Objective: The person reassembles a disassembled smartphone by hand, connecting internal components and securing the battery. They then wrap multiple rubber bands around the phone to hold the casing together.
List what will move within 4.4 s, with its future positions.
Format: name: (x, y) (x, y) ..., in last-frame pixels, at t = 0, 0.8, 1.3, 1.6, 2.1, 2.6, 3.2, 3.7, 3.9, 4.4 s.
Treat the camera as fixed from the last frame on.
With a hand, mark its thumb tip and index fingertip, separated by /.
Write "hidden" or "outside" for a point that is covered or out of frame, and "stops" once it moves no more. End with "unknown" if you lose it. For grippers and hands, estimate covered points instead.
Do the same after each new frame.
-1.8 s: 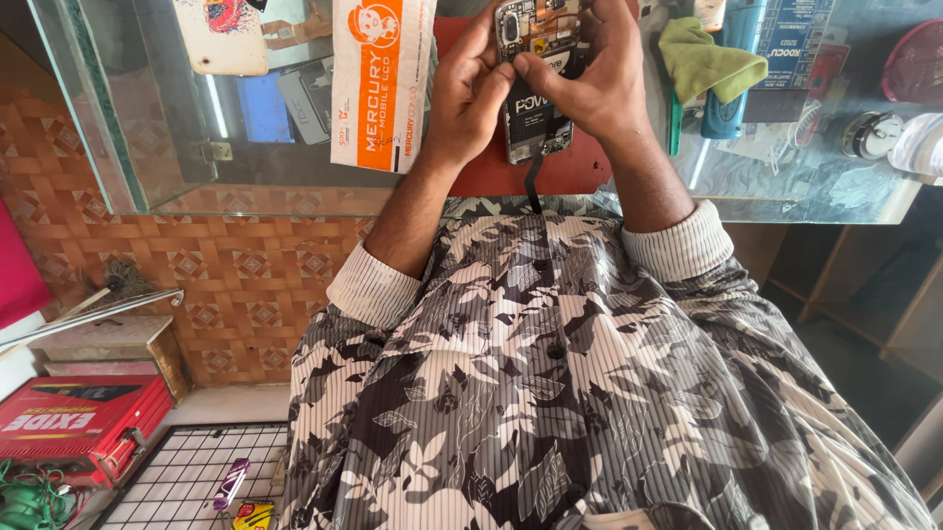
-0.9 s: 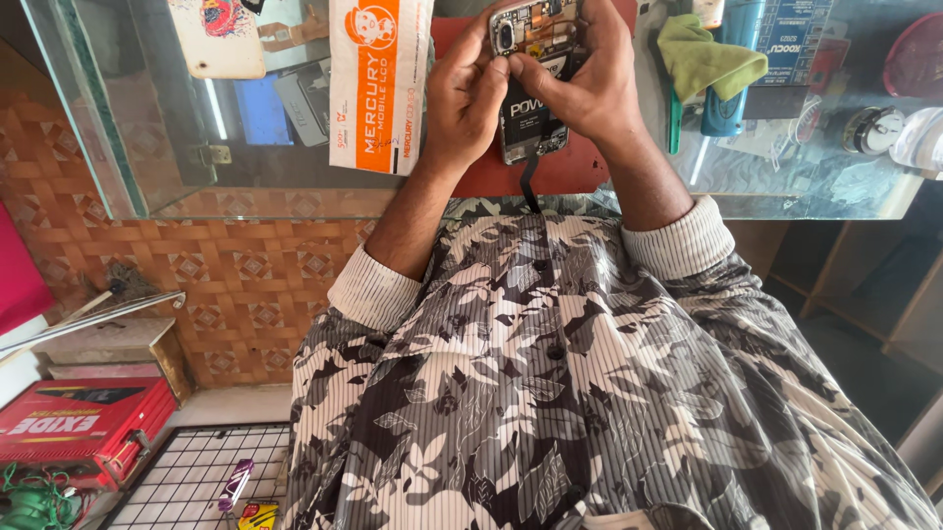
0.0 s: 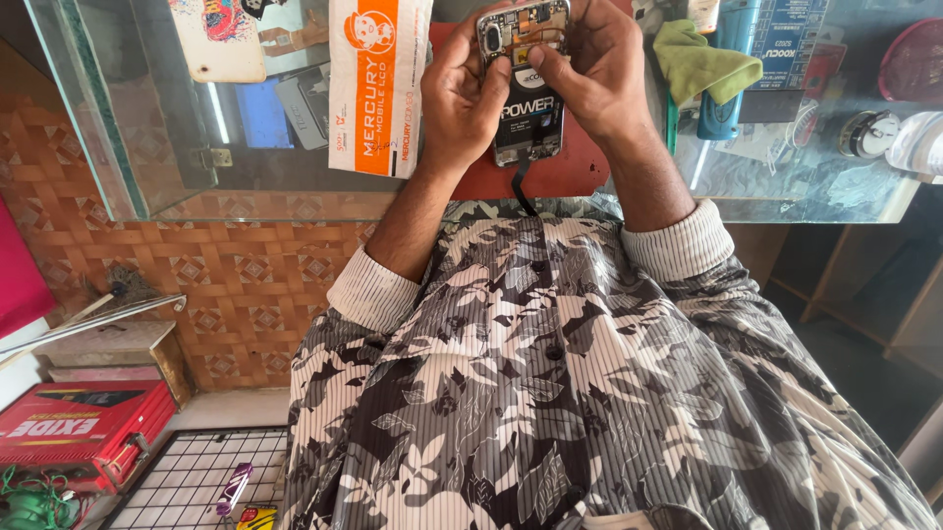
opened smartphone with black battery: (528, 85) (540, 89) (528, 81) (522, 81) (505, 71) (508, 71) (511, 75) (532, 84) (537, 86) (540, 88)
left hand: (505, 61)/(501, 7) (520, 75)/(521, 17) (510, 66)/(508, 9) (502, 60)/(498, 5) (479, 42)/(472, 3) (474, 39)/(466, 2) (485, 48)/(472, 0) (511, 82)/(503, 24) (517, 89)/(513, 32) (521, 94)/(518, 39)
right hand: (533, 49)/(541, 27) (549, 34)/(560, 18) (580, 35)/(564, 22) (541, 45)/(548, 17) (573, 47)/(551, 21) (533, 73)/(549, 38) (561, 59)/(565, 44) (577, 60)/(587, 46) (581, 64)/(593, 48) (579, 72)/(592, 52)

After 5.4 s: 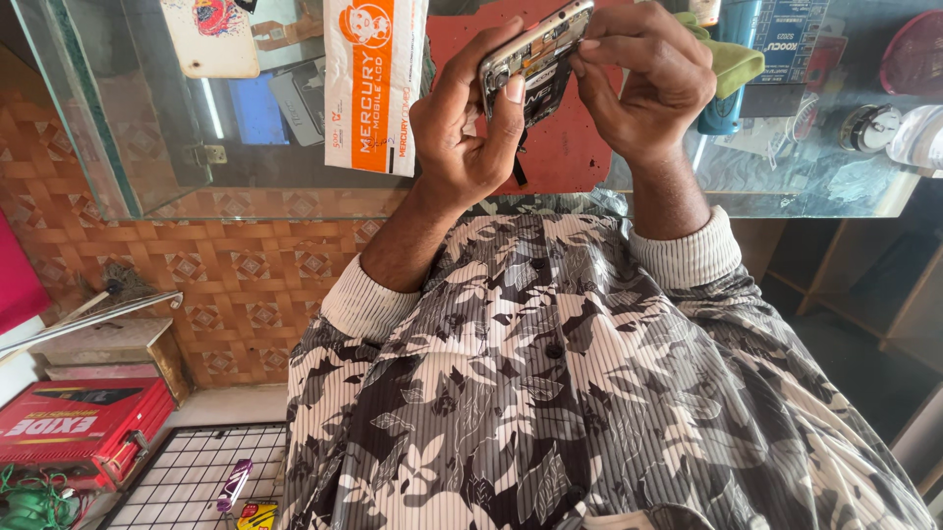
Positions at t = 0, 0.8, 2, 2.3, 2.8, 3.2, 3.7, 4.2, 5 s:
opened smartphone with black battery: (535, 71) (532, 73) (539, 78) (541, 79) (505, 72) (508, 67) (521, 70) (557, 82) (557, 95)
left hand: (515, 86)/(505, 27) (512, 86)/(502, 29) (517, 90)/(506, 35) (521, 94)/(514, 37) (456, 33)/(453, 1) (455, 28)/outside (462, 35)/(464, 1) (499, 94)/outside (530, 85)/outside
right hand: (574, 52)/(592, 53) (590, 57)/(603, 20) (574, 66)/(588, 40) (574, 67)/(588, 38) (586, 85)/(563, 22) (537, 171)/(570, 45) (536, 159)/(585, 59) (540, 123)/(599, 24) (567, 101)/(586, 90)

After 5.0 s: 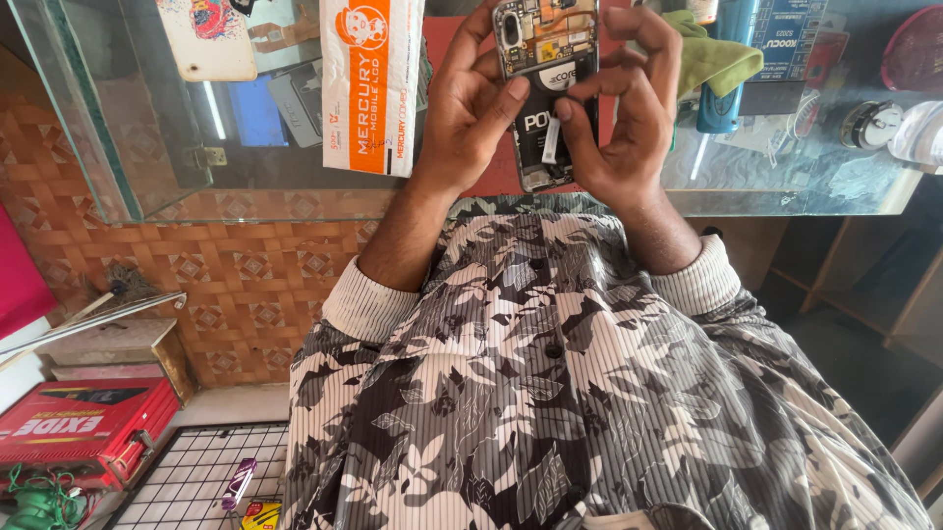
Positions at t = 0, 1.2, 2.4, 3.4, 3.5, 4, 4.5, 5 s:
opened smartphone with black battery: (551, 94) (551, 98) (545, 100) (546, 96) (546, 95) (549, 95) (542, 92) (507, 65)
left hand: (524, 84)/outside (531, 83)/(508, 1) (530, 85)/(505, 4) (532, 81)/(505, 5) (532, 81)/(504, 3) (535, 85)/(514, 12) (525, 74)/outside (428, 21)/outside
right hand: (561, 100)/(580, 88) (565, 103)/(554, 82) (568, 86)/(579, 66) (564, 82)/(584, 65) (561, 84)/(582, 67) (565, 72)/(582, 71) (568, 69)/(584, 32) (568, 162)/(585, 44)

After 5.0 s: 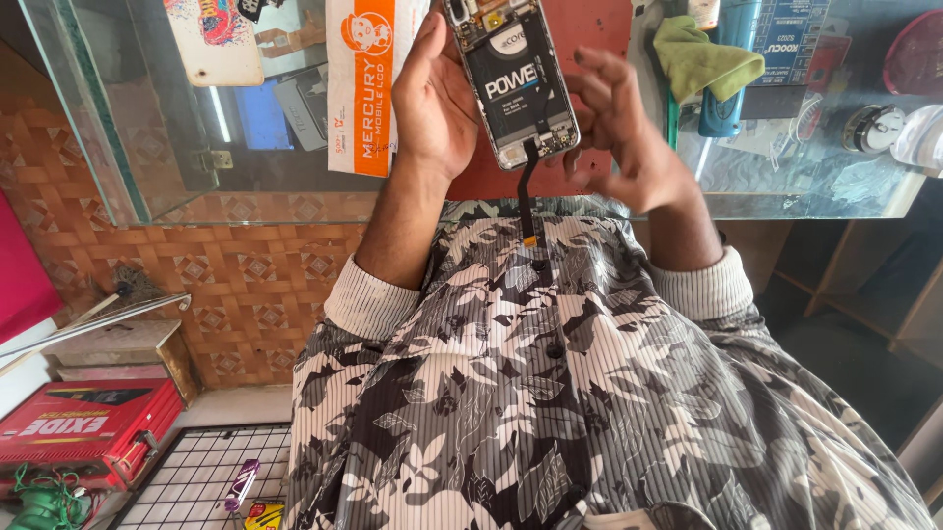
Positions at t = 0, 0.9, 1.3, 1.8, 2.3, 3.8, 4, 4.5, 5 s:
opened smartphone with black battery: (510, 68) (563, 99) (567, 101) (566, 103) (558, 98) (562, 107) stops
left hand: (432, 25)/outside (550, 110)/(518, 13) (559, 107)/(527, 17) (557, 100)/(529, 21) (547, 104)/(520, 20) (554, 103)/(524, 27) (554, 102)/(527, 27) (547, 98)/(528, 25) (542, 102)/(527, 24)
right hand: (569, 164)/(587, 47) (575, 96)/(616, 20) (585, 80)/(602, 35) (590, 78)/(606, 42) (596, 98)/(611, 62) (592, 85)/(602, 63) stops

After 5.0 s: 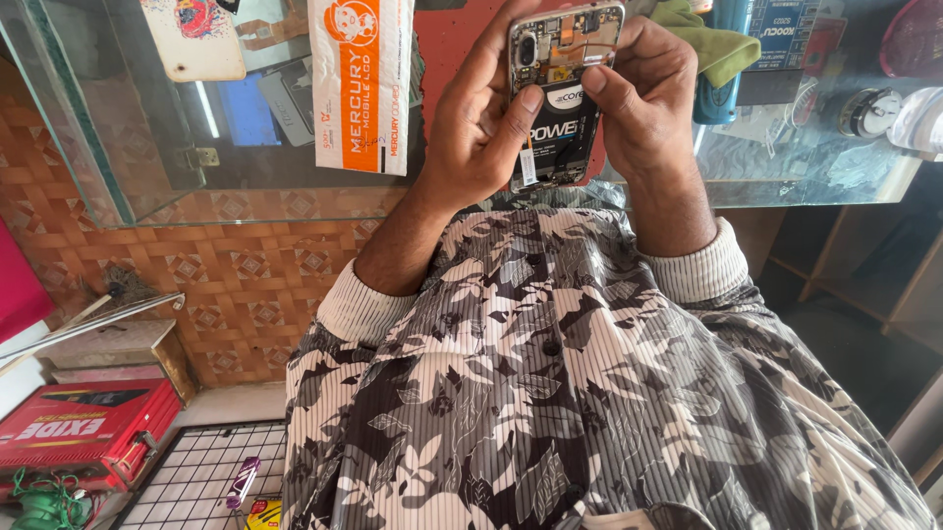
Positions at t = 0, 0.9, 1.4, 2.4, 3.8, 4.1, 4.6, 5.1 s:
opened smartphone with black battery: (560, 99) (562, 101) (551, 87) (529, 78) (622, 134) (626, 141) (633, 147) (542, 98)
left hand: (536, 93)/(519, 10) (541, 90)/(521, 11) (523, 88)/outside (497, 61)/outside (569, 173)/(568, 91) (586, 184)/(573, 100) (578, 185)/(571, 114) (522, 86)/outside
right hand: (592, 74)/(595, 53) (590, 64)/(590, 48) (521, 144)/(575, 28) (536, 155)/(535, 73) (583, 164)/(641, 90) (590, 173)/(643, 104) (594, 175)/(645, 118) (590, 129)/(603, 74)

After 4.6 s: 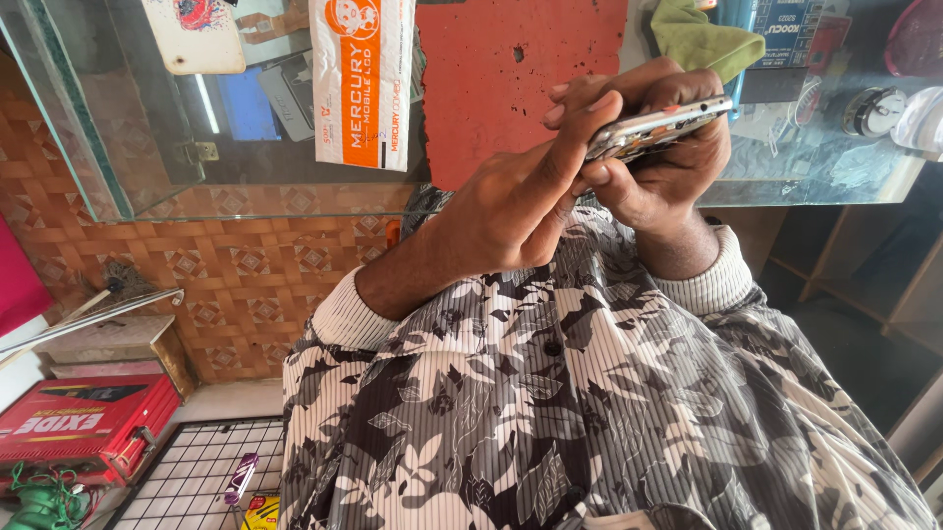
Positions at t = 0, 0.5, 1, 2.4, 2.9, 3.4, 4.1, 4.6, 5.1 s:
opened smartphone with black battery: (637, 141) (545, 92) (553, 95) (524, 89) (520, 83) (520, 84) (545, 93) (582, 123) (614, 123)
left hand: (581, 181)/(575, 107) (526, 80)/outside (502, 70)/(501, 7) (451, 41)/(543, 20) (442, 42)/(531, 14) (440, 44)/(528, 19) (474, 70)/(536, 31) (558, 129)/(571, 59) (577, 171)/(583, 88)
right hand: (598, 169)/(649, 112) (593, 124)/(607, 67) (541, 128)/(548, 60) (535, 183)/(540, 158) (547, 178)/(538, 160) (555, 173)/(540, 159) (543, 127)/(553, 115) (616, 98)/(679, 4) (593, 152)/(654, 71)

